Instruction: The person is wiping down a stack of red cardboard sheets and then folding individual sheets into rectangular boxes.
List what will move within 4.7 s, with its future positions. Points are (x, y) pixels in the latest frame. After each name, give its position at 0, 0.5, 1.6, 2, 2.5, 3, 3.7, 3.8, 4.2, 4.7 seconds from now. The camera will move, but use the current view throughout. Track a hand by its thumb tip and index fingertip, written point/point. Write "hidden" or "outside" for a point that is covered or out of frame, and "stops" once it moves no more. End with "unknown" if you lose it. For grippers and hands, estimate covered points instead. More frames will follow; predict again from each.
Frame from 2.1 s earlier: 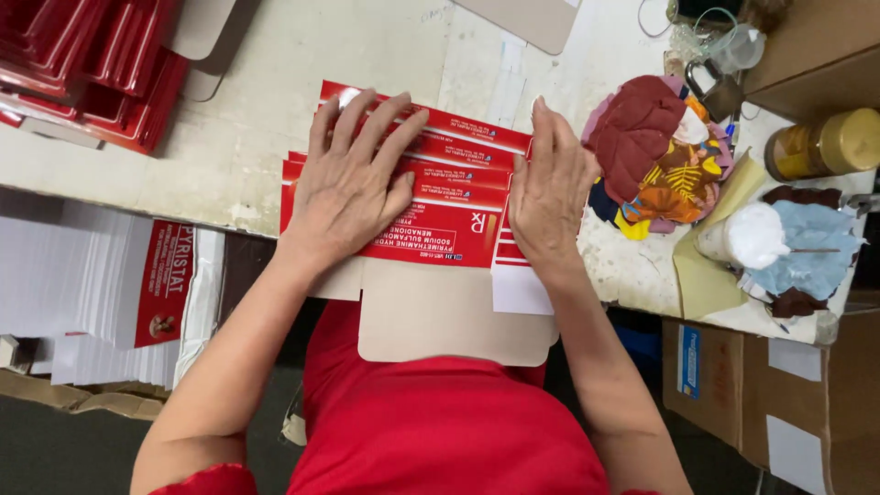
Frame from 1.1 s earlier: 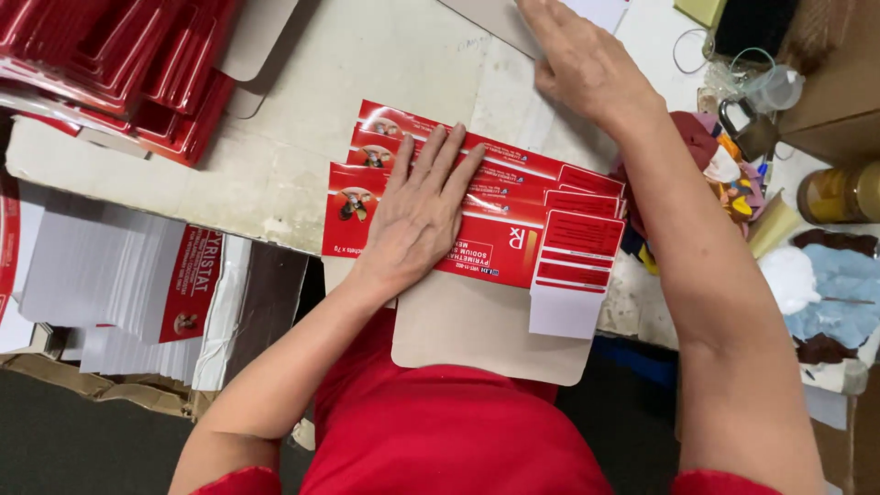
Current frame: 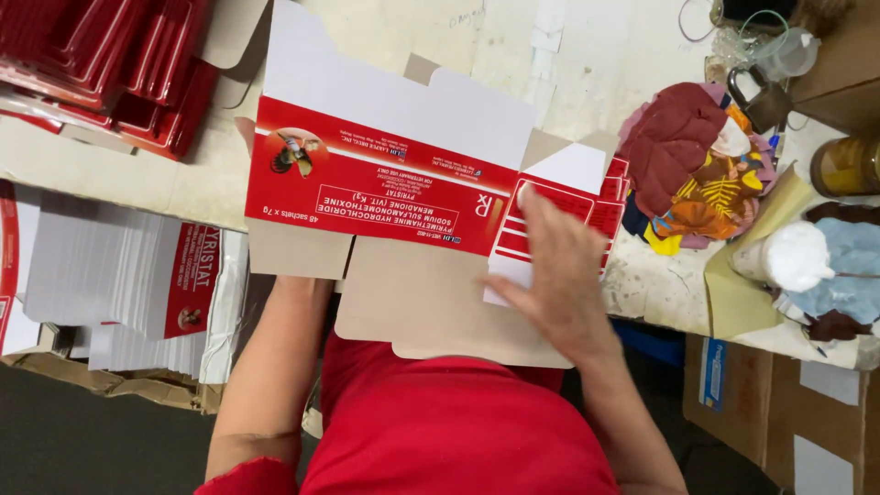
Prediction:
red and white carton: (429, 213) (450, 226) (464, 232) (501, 233) (522, 239) (514, 234) (489, 232) (484, 232) (472, 239) (510, 238)
left hand: (326, 160)/(350, 159) (304, 147)/(361, 89) (370, 167)/(353, 113) (452, 227)/(390, 140) (471, 229)/(422, 140) (460, 227)/(412, 141) (452, 215)/(399, 164) (453, 217)/(398, 170) (450, 223)/(399, 174) (513, 131)/(547, 82)
right hand: (482, 278)/(540, 187) (555, 162)/(631, 92) (537, 214)/(647, 159) (593, 202)/(683, 148) (813, 295)/(804, 256) (681, 206)/(666, 180) (552, 163)/(532, 135) (481, 153)/(448, 126) (523, 170)/(483, 141) (636, 209)/(750, 189)

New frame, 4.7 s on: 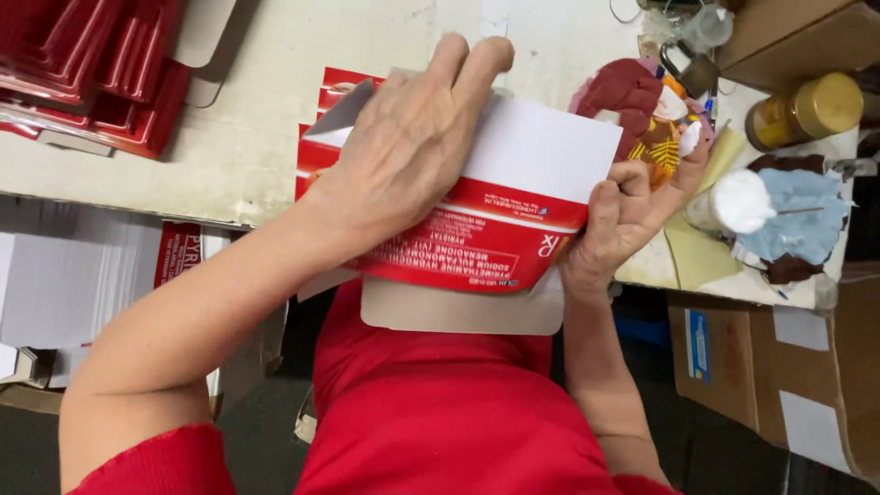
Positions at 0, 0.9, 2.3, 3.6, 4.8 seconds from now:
stack of folded red cartons: (454, 305) (454, 305) (429, 238) (437, 135) (446, 225)
red and white carton: (474, 213) (481, 253) (434, 229) hidden hidden
left hand: (468, 108)/(496, 56) (483, 257)/(482, 243) (437, 224)/(412, 111) (462, 148)/(407, 98) (80, 191)/outside
right hand: (595, 181)/(697, 154) (491, 188)/(445, 74) (479, 221)/(501, 107) (495, 168)/outside (517, 193)/(518, 93)

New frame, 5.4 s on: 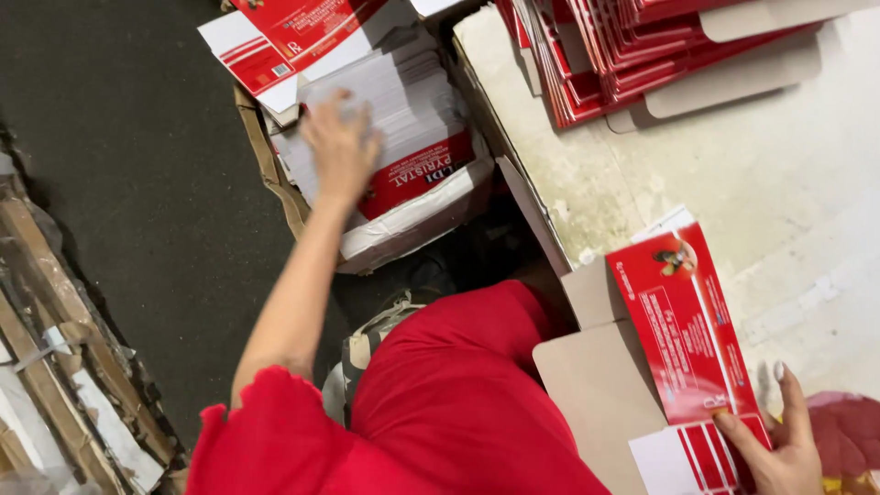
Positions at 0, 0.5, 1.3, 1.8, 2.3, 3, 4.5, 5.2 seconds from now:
stack of folded red cartons: (660, 364) (658, 366) (665, 350) (663, 334) (672, 346) (658, 336) (674, 338) (677, 334)
bundle of flat red and white cartons: (392, 131) (382, 123) (323, 111) hidden hidden outside stops
bundle of flat red and white cartons: (296, 34) (296, 34) (296, 34) (296, 34) (296, 34) (296, 34) (275, 25) (302, 9)
left hand: (380, 138)/(367, 115) (417, 194)/(397, 169) (261, 111)/(244, 90) unknown
right hand: (728, 417)/(782, 370) (731, 425)/(783, 380) (739, 403)/(796, 359) (743, 380)/(814, 340) (746, 385)/(838, 344) (729, 381)/(784, 339) (742, 390)/(790, 345) (742, 385)/(792, 340)

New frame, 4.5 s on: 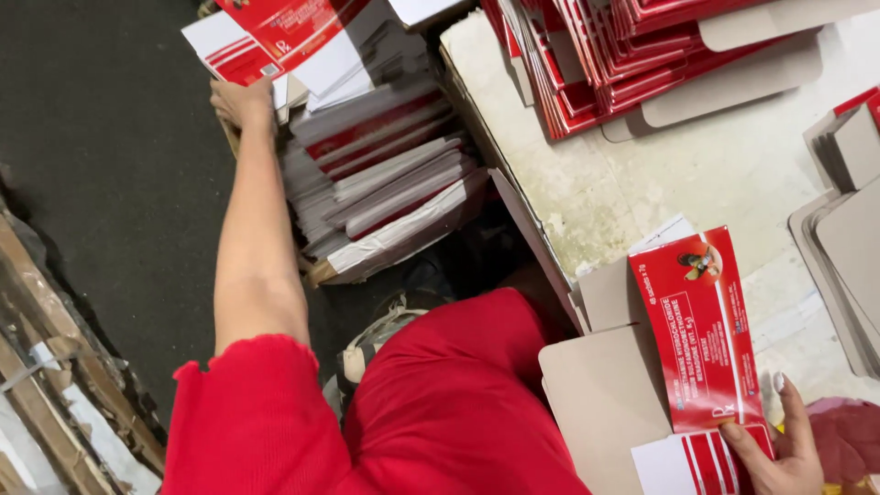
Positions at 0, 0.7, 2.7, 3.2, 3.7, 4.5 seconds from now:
stack of folded red cartons: (667, 368) (671, 366) (685, 322) (751, 336) (731, 336) (715, 337)
bundle of flat red and white cartons: (282, 34) (311, 22) outside stops
left hand: (262, 77)/(202, 75) (275, 40)/(234, 41) unknown
right hand: (733, 426)/(782, 383) (734, 422)/(784, 379) (778, 387)/(870, 363) outside outside outside

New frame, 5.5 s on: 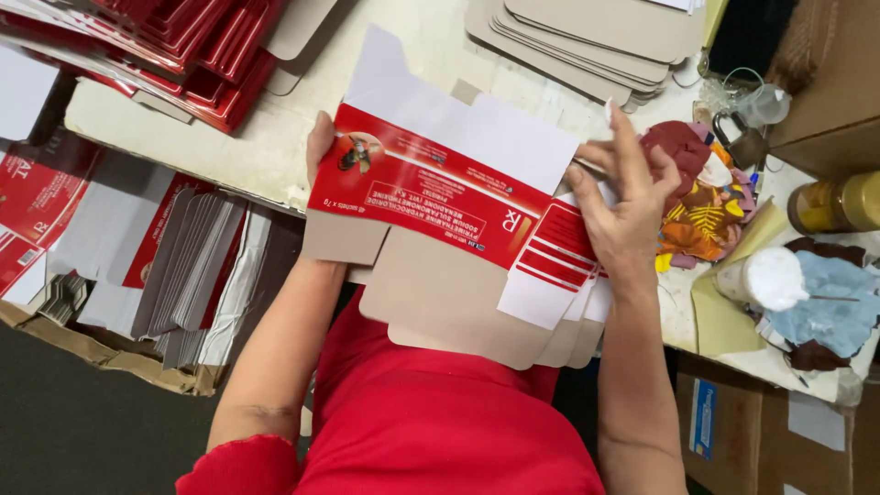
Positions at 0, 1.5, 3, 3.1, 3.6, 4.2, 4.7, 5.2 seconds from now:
red and white carton: (461, 213) (470, 218) (537, 235) (538, 236) (528, 230) (505, 226) (499, 235) (504, 207)
left hand: (324, 113)/(390, 108) (379, 165)/(324, 79) (494, 233)/(454, 143) (493, 233)/(453, 144) (491, 221)/(443, 149) (482, 227)/(437, 159) (481, 226)/(435, 165) (500, 152)/(548, 88)
right hand: (566, 175)/(615, 109) (549, 218)/(651, 159) (683, 218)/(677, 198) (687, 219)/(679, 202) (673, 174)/(673, 167) (516, 129)/(502, 96) (500, 155)/(467, 145) (610, 206)/(695, 177)

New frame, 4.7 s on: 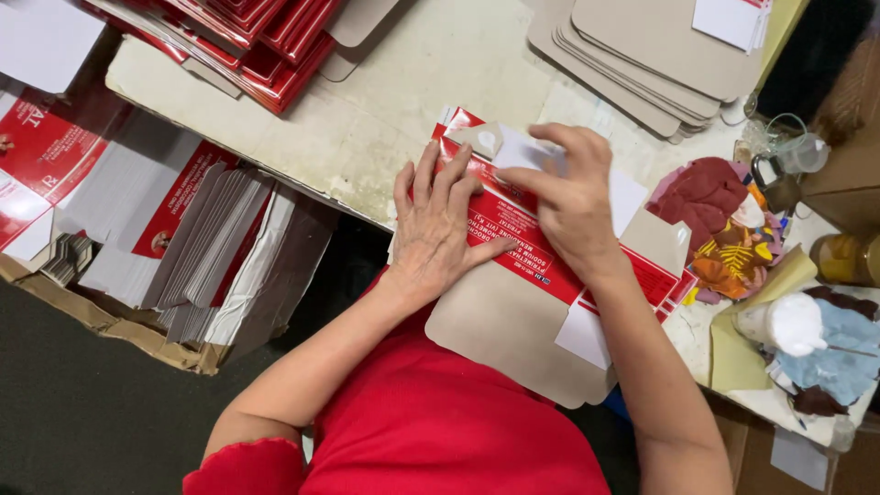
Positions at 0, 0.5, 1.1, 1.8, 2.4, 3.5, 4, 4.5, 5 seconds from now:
red and white carton: (536, 261) (549, 238) (559, 267) (563, 281) (556, 295) (512, 253) (488, 347) stops
red and white carton: (671, 28) (671, 28) (671, 28) (671, 28) hidden (657, 6) (545, 208) (517, 236) (580, 255)
left hand: (510, 246)/(474, 180) (552, 181)/(614, 126) (578, 278)/(573, 257) (570, 281)/(570, 277) (568, 275)/(578, 261) (501, 187)/(536, 143) (495, 204)/(509, 168) (387, 99)/(464, 94) (485, 164)/(488, 164)
right hand: (541, 178)/(510, 165) (644, 243)/(735, 226) (610, 292)/(671, 195) (578, 231)/(588, 113) (719, 249)/(788, 205) (576, 77)/outside (605, 290)/(630, 210) (551, 250)/(654, 184) (740, 227)/(833, 195)

